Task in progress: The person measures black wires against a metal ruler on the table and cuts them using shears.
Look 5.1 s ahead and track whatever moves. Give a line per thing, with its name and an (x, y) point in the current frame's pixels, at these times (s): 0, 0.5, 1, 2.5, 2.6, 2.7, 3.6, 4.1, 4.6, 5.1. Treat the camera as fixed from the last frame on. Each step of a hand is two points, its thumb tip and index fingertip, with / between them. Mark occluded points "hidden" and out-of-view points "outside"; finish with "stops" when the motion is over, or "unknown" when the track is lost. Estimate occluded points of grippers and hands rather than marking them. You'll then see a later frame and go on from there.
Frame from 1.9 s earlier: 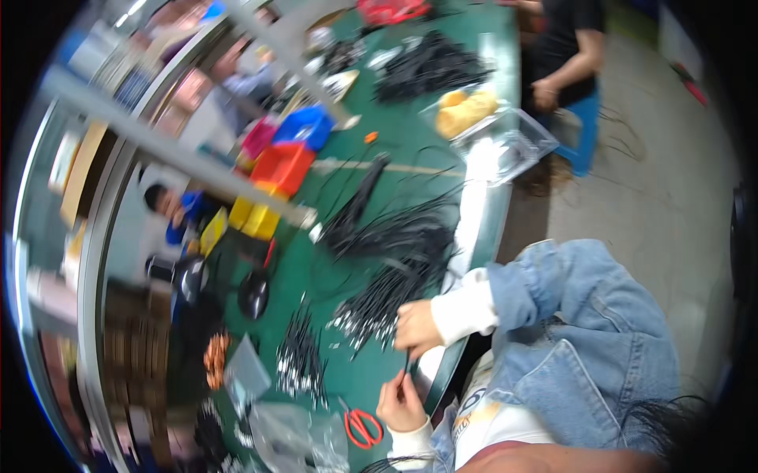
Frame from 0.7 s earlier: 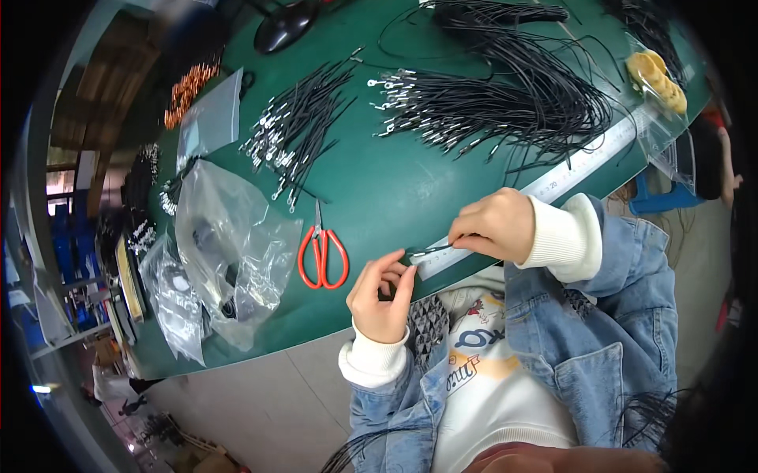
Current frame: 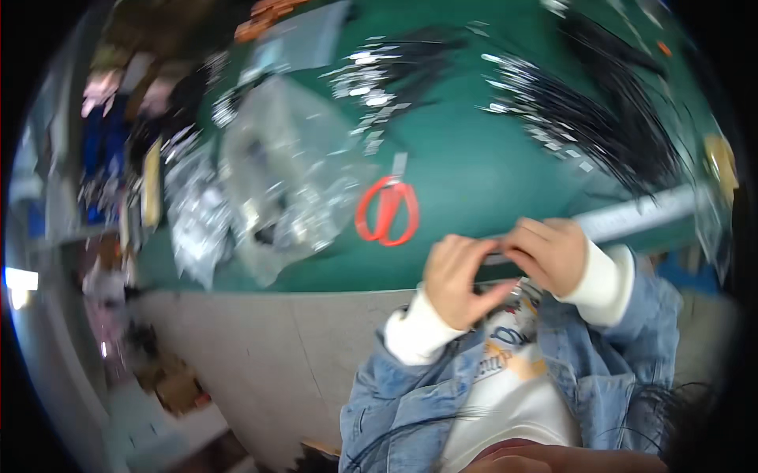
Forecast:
pair of black wires with ring terminals: (521, 246) (530, 235) (531, 239) (520, 232) (520, 232) (521, 236) (515, 206) stops
left hand: (507, 283)/(495, 242) (523, 268)/(507, 236) (516, 260)/(508, 235) (494, 251)/(487, 232) (494, 251)/(487, 232) (493, 252)/(487, 234) (450, 344)/(478, 260) unknown
right hand: (513, 254)/(514, 248) (526, 236)/(529, 233) (525, 241)/(526, 239) (537, 226)/(536, 224) (537, 227)/(536, 224) (534, 229)/(534, 226) (574, 266)/(574, 253) unknown

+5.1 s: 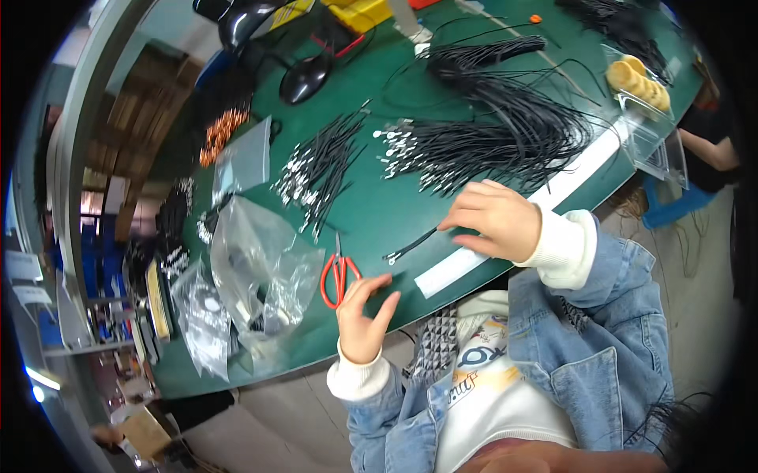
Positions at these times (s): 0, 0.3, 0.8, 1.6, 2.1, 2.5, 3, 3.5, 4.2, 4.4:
pair of black wires with ring terminals: (426, 236) (426, 250) (450, 274) (443, 291) (448, 286) (449, 285) (459, 276) (464, 274) stops
left hand: (394, 297)/(385, 278) (403, 287)/(389, 262) (428, 295)/(419, 280) (420, 307)/(418, 301) (420, 308)/(419, 301) (426, 309)/(424, 298) (425, 301)/(422, 294) stops
right hand: (462, 241)/(445, 228) (437, 248)/(434, 239) (461, 273)/(459, 267) (447, 285)/(450, 278) (456, 280)/(463, 273) (457, 279)/(462, 275) (473, 269)/(479, 262) (507, 249)/(514, 246) (510, 252)/(519, 254) (507, 243)/(520, 244)

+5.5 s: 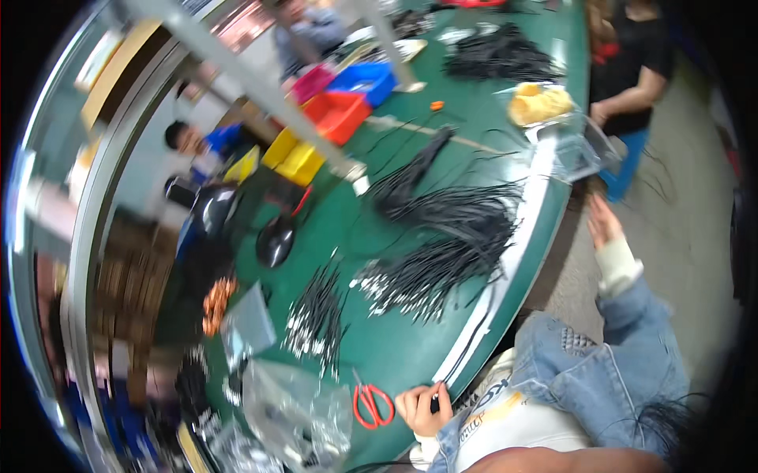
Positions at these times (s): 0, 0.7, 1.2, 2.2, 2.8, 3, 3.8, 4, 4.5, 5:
pair of black wires with ring terminals: (459, 358) (463, 372) (482, 359) (465, 371) (470, 372) (468, 371) (468, 369) (470, 369) (474, 364) (477, 366)
clear plastic box of pastries: (547, 115) (540, 87) (562, 19) (459, 218) (459, 218) (459, 218) (459, 218) (459, 218) (459, 218) hidden
left hand: (444, 384)/(441, 383) (440, 396)/(431, 391) (450, 391)/(446, 386) (447, 402)/(442, 398) stops
right hand: (607, 204)/(608, 183) (538, 103)/(541, 68) (532, 55)/(527, 32) (474, 370)/(465, 363) (477, 364)/(474, 357) (469, 372)/(473, 359) (478, 356)/(485, 350) (487, 343)/(495, 342) (499, 327)/(508, 328) (498, 324)/(512, 317)

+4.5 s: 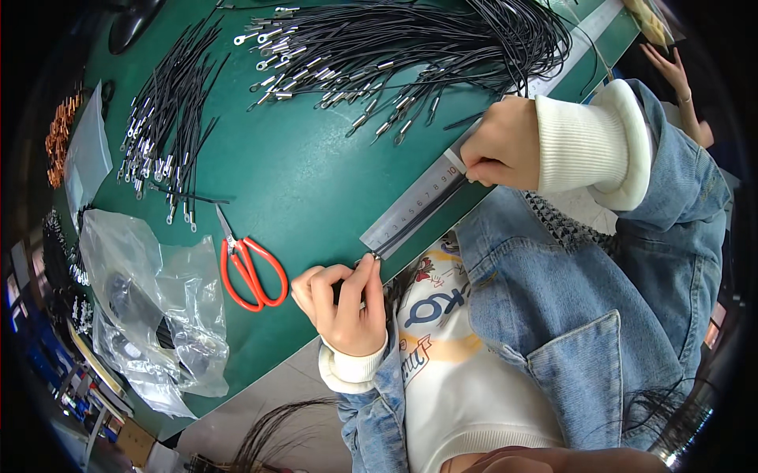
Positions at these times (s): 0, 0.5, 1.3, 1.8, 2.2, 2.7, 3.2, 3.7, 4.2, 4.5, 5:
red-handled shears: (245, 261) (245, 261) (245, 261) (245, 261) (238, 260) (402, 304) (430, 241) (420, 240) (369, 253) (284, 282) (217, 203)
pair of black wires with ring terminals: (422, 215) (419, 217) (427, 217) (428, 212) (382, 195) (321, 201) (330, 219) (323, 221) (284, 234) (269, 210) hidden
right hand: (476, 169)/(480, 175) (472, 165)/(487, 162) (480, 156)/(498, 155) (491, 159)/(494, 164) (462, 157)/(472, 163) (423, 171)/(429, 180) (433, 181)/(434, 185) (424, 187)/(427, 185) (346, 189)/(367, 192) (405, 196)/(423, 194) (537, 166)/(534, 155)

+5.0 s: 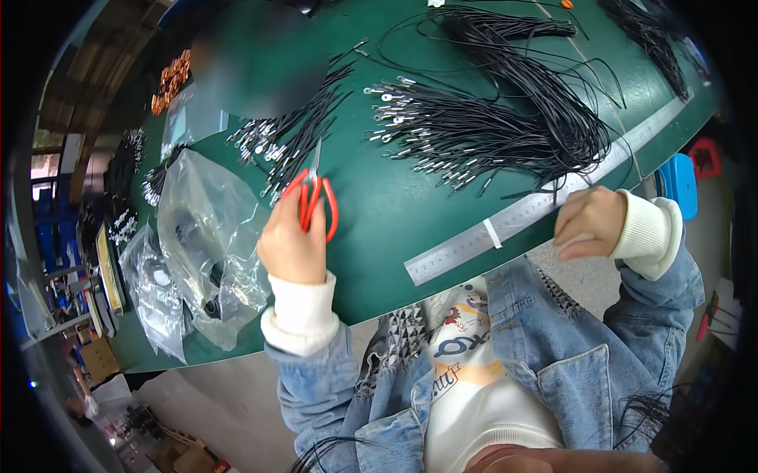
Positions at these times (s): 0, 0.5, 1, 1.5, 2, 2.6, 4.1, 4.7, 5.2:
red-handled shears: (313, 195) (324, 231) stops
pair of black wires with ring terminals: hidden (491, 171) (466, 228) (477, 251) (449, 261) (447, 268) stops
left hand: (315, 202)/(300, 184) (365, 266)/(355, 248) (445, 265)/(432, 229) (442, 270)/(441, 258) (410, 291)/(406, 278) (408, 288)/(410, 277) (416, 292)/(415, 278) stops
right hand: (562, 244)/(562, 236) (491, 160)/(488, 147) (488, 218)/(481, 211) (516, 241)/(508, 234) (459, 256)/(462, 254) (456, 263)/(465, 261) stops

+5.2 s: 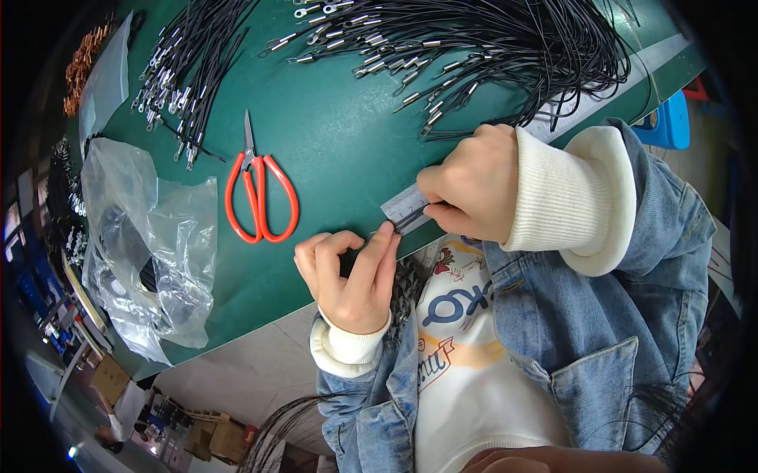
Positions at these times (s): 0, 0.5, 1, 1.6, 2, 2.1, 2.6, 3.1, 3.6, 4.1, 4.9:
red-handled shears: (257, 183) (257, 183) (257, 183) (257, 183) (257, 183) (257, 183) (257, 183) (257, 183) (257, 183) (248, 230) (456, 210)
pair of black wires with ring terminals: (431, 206) (437, 204) (440, 204) (456, 199) (458, 199) (456, 198) (457, 199) (465, 200) (456, 193) (365, 138) (349, 164)
left hand: (390, 243)/(386, 227) (388, 244)/(385, 229) (394, 240)/(390, 225) (399, 242)/(394, 225) (389, 239)/(390, 227) (387, 239)/(389, 228) (389, 240)/(390, 228) (397, 241)/(399, 228) (322, 224)/(302, 203) (271, 236)/(254, 206) (453, 228)/(449, 187)
right hand: (443, 204)/(456, 192) (457, 198)/(470, 189) (464, 199)/(473, 189) (511, 170)/(519, 169) (527, 169)/(533, 168) (530, 170)/(531, 167) (519, 155)/(535, 161) (546, 154)/(558, 156) (541, 148)/(544, 147) (489, 120)/(505, 145) (491, 139)/(492, 162)

